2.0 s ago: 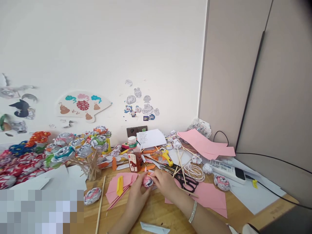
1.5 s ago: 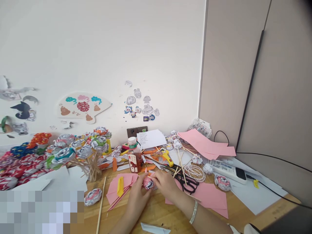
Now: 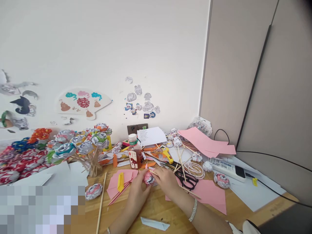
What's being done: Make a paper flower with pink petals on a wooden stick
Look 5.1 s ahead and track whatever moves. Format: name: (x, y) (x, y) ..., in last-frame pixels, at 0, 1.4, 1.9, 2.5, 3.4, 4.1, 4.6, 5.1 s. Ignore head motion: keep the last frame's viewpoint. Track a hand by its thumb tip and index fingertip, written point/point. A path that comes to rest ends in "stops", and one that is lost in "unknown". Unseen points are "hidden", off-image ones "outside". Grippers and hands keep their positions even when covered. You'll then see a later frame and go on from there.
thin wooden stick: (176, 184) (176, 184) (171, 178) (173, 174) (174, 182) stops

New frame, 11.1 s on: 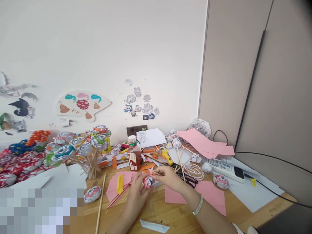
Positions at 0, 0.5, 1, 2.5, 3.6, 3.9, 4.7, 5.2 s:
pink and white paper flower: (149, 181) (150, 182) (150, 183) (146, 175) (151, 180) (150, 182) stops
left hand: (149, 186)/(151, 176) (149, 187)/(152, 176) (150, 188)/(152, 177) (148, 181)/(146, 169) (152, 188)/(150, 172) (152, 187)/(152, 175) stops
right hand: (152, 177)/(155, 180) (153, 176)/(153, 179) (153, 175)/(152, 178) (154, 173)/(153, 175) (154, 174)/(154, 174) (155, 173)/(152, 172) (154, 176)/(154, 178) (152, 178)/(153, 179)

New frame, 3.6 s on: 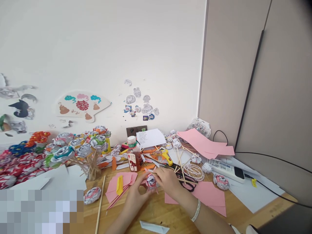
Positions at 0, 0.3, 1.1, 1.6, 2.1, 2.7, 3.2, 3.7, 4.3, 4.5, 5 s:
left hand: (152, 188)/(150, 172) (152, 188)/(152, 176) (151, 189)/(152, 178) (151, 189)/(152, 178) (152, 191)/(153, 179) (150, 189)/(152, 178) (152, 190)/(152, 179) (151, 189)/(152, 178) (149, 186)/(148, 178) (149, 184)/(146, 176) (149, 184)/(146, 174)
right hand: (154, 174)/(154, 175) (154, 174)/(151, 173) (153, 176)/(154, 178) (152, 179)/(153, 180) (153, 178)/(152, 178) (152, 177)/(153, 177) (153, 178)/(154, 179) (152, 177)/(153, 176) (154, 174)/(154, 168) (153, 176)/(153, 170) (152, 177)/(151, 180)

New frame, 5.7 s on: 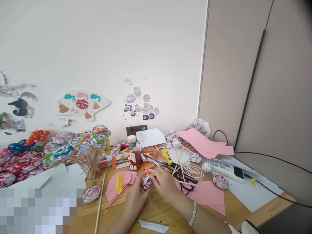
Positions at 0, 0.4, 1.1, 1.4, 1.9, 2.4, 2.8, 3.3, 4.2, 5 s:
left hand: (149, 186)/(148, 174) (149, 187)/(148, 174) (149, 186)/(148, 175) (149, 186)/(149, 174) (149, 185)/(148, 174) (148, 185)/(147, 173) (148, 185)/(147, 173) (148, 184)/(147, 172) (147, 181)/(142, 169) (148, 181)/(146, 171)
right hand: (151, 174)/(152, 180) (151, 177)/(152, 181) (153, 176)/(152, 179) (153, 175)/(153, 178) (153, 176)/(153, 178) (152, 176)/(152, 176) (152, 176)/(150, 180) (152, 176)/(150, 179) (153, 176)/(152, 177) (153, 177)/(149, 174)

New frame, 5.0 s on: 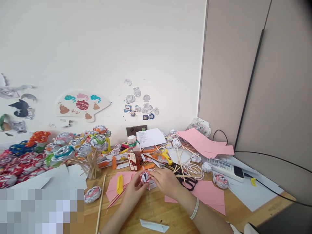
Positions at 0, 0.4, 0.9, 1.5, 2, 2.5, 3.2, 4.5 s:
pink and white paper flower: (145, 177) (149, 176) (151, 177) (150, 180) stops
thin wooden stick: (175, 175) (178, 181) (177, 179) (177, 176) (177, 172) (177, 174) (178, 178) (179, 182)
left hand: (148, 181)/(146, 171) (150, 181)/(148, 171) (151, 182)/(149, 170) (151, 188)/(149, 173) stops

